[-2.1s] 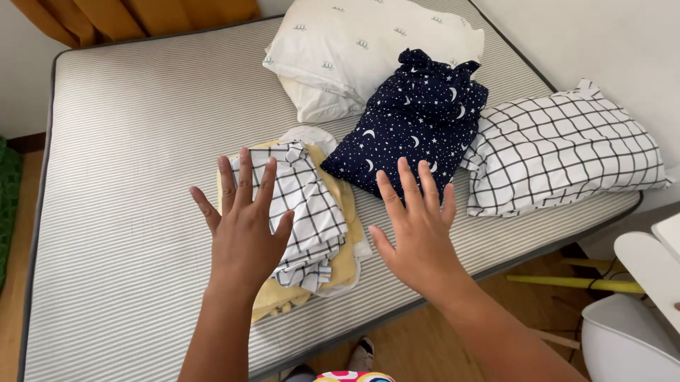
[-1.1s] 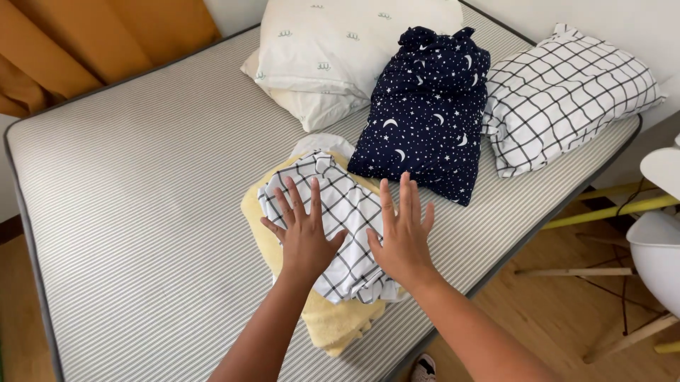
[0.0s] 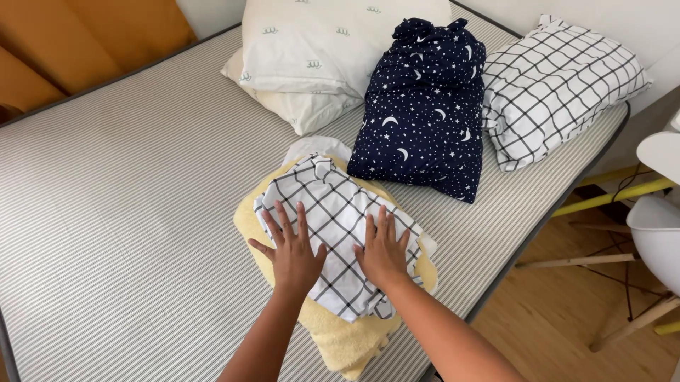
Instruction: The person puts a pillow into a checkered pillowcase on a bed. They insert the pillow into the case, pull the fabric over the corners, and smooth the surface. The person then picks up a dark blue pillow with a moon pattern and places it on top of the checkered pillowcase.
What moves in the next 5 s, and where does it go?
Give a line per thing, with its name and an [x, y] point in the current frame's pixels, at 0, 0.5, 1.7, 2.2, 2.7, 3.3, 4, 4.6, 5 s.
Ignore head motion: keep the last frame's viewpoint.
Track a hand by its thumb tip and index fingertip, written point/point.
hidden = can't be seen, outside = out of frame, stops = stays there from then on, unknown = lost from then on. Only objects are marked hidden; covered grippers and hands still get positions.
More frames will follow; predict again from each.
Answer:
white checkered pillowcase: [338, 231] [337, 231] [414, 142] [459, 133] [481, 54] [444, 86] [436, 84] [422, 86] [416, 90]
left hand: [327, 247]/[299, 205] [311, 252]/[286, 207] [524, 100]/[518, 95] [530, 152]/[521, 75] [511, 50]/[491, 38] [475, 15]/[474, 18] [486, 63]/[454, 28] [450, 21]/[448, 26] [451, 18]/[452, 15]
right hand: [354, 246]/[373, 214] [374, 236]/[368, 229] [527, 157]/[547, 101] [548, 76]/[532, 72] outside outside outside [486, 28]/[476, 24] [456, 94]/[452, 90]

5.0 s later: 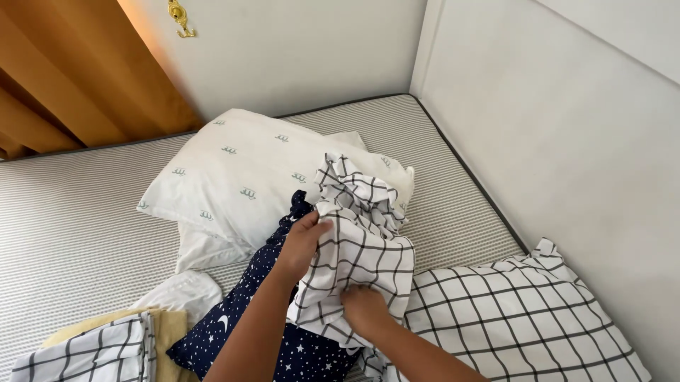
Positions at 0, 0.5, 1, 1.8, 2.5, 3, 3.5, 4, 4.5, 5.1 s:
white checkered pillowcase: [356, 249] [357, 243] [347, 226] [315, 247] [287, 283] [283, 285] [297, 268] [321, 247] [381, 192] [271, 215]
navy moon-and-star pillow: [266, 308] [269, 297] [281, 306] [249, 374] [234, 375] [234, 378] [264, 351] [271, 338] [282, 325] [235, 341]
left hand: [325, 222]/[332, 217] [323, 265]/[321, 214] [318, 286]/[322, 264] [245, 346]/[260, 325] [233, 350]/[225, 316] [224, 331]/[229, 315] [245, 333]/[245, 310] [306, 300]/[277, 258] [282, 318]/[273, 278] [186, 285]/[198, 265]
right hand: [347, 303]/[348, 292] [392, 211]/[385, 217] [381, 202]/[365, 196] [346, 218]/[348, 183] [201, 359]/[212, 331] [240, 329]/[253, 304] [328, 269]/[367, 223] [358, 245]/[354, 243] [428, 197]/[421, 181] [290, 250]/[287, 223]

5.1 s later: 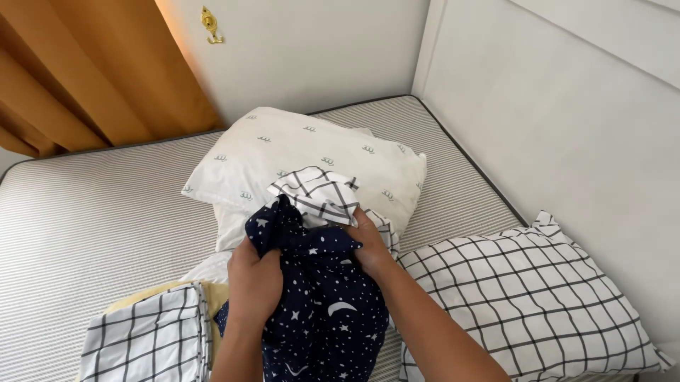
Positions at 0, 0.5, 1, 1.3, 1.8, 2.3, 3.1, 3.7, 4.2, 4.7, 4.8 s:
white checkered pillowcase: [324, 198] [356, 225] [374, 229] [377, 220] [374, 214] [409, 206] [365, 223] [323, 254] [313, 264] stops
navy moon-and-star pillow: [313, 297] [319, 317] [329, 309] [329, 309] [338, 291] [339, 294] [331, 306] [335, 327] [344, 346] [349, 340] [349, 339]
left hand: [274, 250]/[278, 235] [312, 303]/[317, 281] [362, 309]/[369, 257] [375, 246]/[367, 230] [377, 229]/[372, 220] [358, 228]/[353, 221] [322, 272]/[315, 253] [299, 295]/[303, 288] [295, 305]/[300, 288] [316, 307]/[306, 285] [309, 323]/[309, 295]
right hand: [343, 228]/[337, 206] [384, 232]/[393, 216] [429, 231]/[420, 227] [432, 226]/[422, 226] [407, 216]/[405, 223] [493, 177]/[482, 175] [357, 294]/[377, 249] [393, 265]/[400, 248] [384, 290]/[384, 261] [321, 370]/[333, 283] outside/[327, 296]

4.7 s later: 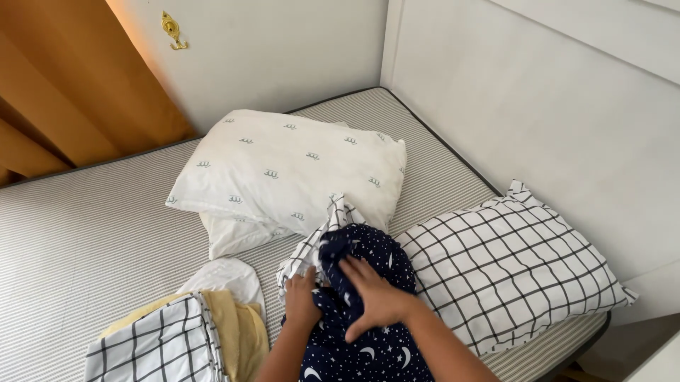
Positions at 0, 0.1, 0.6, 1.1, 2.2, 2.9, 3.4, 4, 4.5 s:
white checkered pillowcase: [314, 246] [315, 243] [328, 242] [329, 221] [331, 228] [338, 229] [335, 252] [326, 246] [327, 244]
navy moon-and-star pillow: [361, 311] [360, 312] [364, 313] [362, 309] [366, 306] [371, 306] [363, 312] [359, 305] [363, 296]
left hand: [325, 285]/[312, 267] [320, 302]/[316, 276] [332, 268]/[308, 282] [297, 231]/[289, 220] [318, 256]/[298, 240] [324, 239]/[320, 240] [369, 267]/[367, 258] [376, 301]/[343, 237] [343, 294]/[351, 254]
right hand: [346, 334]/[343, 255] [348, 348]/[337, 270] [371, 301]/[373, 274] [382, 306]/[388, 277] [385, 274]/[403, 246] [406, 281]/[401, 264] [366, 289]/[366, 268] [361, 263]/[352, 257] [368, 244]/[361, 234]

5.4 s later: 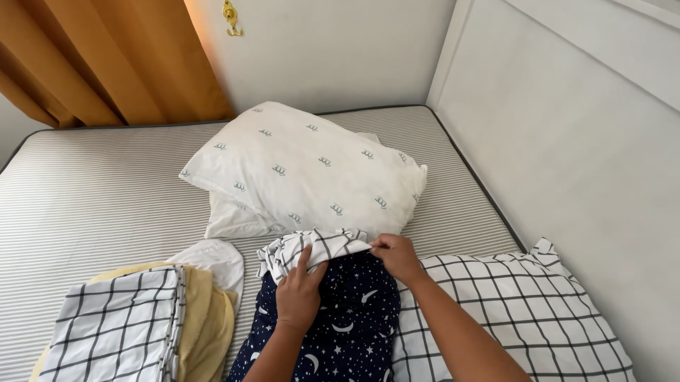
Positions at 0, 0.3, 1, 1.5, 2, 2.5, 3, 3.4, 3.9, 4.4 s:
white checkered pillowcase: [313, 250] [318, 242] [320, 245] [318, 245] [316, 248] [314, 254] [307, 255] [304, 257] [294, 265] [284, 276]
navy moon-and-star pillow: [329, 324] [329, 320] [326, 315] [328, 323] [327, 331] [316, 341] [313, 344] [314, 348] [312, 361] [307, 359]
left hand: [313, 282]/[324, 263] [311, 270]/[317, 259] [298, 276]/[301, 271] [292, 270]/[292, 266] [288, 278]/[288, 277] [298, 299]/[294, 277] [339, 313]/[342, 283] [323, 283]/[325, 256] [310, 294]/[311, 269] [292, 315]/[298, 283]
right hand: [372, 250]/[372, 249] [381, 227]/[380, 231] [383, 265]/[383, 250] [365, 272]/[366, 258] [354, 274]/[360, 258] [347, 285]/[355, 269] [345, 282]/[347, 269] [338, 289]/[344, 272] [338, 287]/[329, 278] [340, 267]/[337, 261]

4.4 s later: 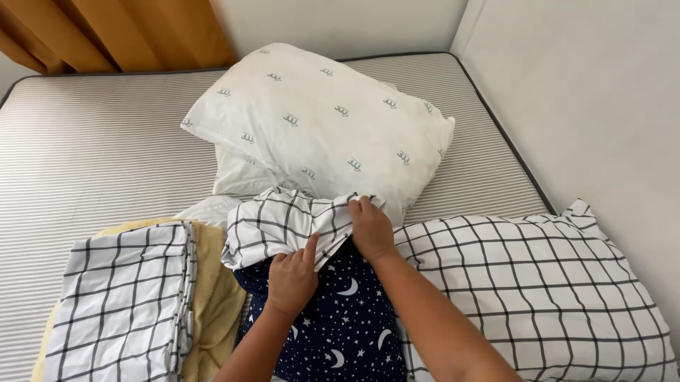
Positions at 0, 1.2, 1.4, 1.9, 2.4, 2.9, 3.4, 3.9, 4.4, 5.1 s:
white checkered pillowcase: [297, 226] [302, 214] [308, 224] [332, 227] [336, 225] [321, 213] [324, 213] [333, 190] [337, 200] [315, 205]
navy moon-and-star pillow: [324, 308] [300, 307] [302, 313] [309, 314] [326, 312] [318, 305] [322, 300] [310, 290] [336, 299] [322, 303]
left hand: [307, 265]/[313, 232] [295, 243]/[299, 219] [315, 271]/[321, 260] [273, 228]/[276, 207] [302, 244]/[307, 242] [306, 247]/[317, 222] [276, 248]/[283, 230] [282, 205]/[276, 198] [282, 261]/[278, 267] [298, 248]/[297, 232]
right hand: [356, 218]/[353, 212] [309, 261]/[322, 219] [336, 260]/[355, 224] [369, 273]/[381, 250] [305, 294]/[332, 247] [333, 251]/[345, 238] [370, 248]/[378, 238] [370, 239]/[380, 225] [400, 237]/[408, 222] [321, 260]/[335, 230]

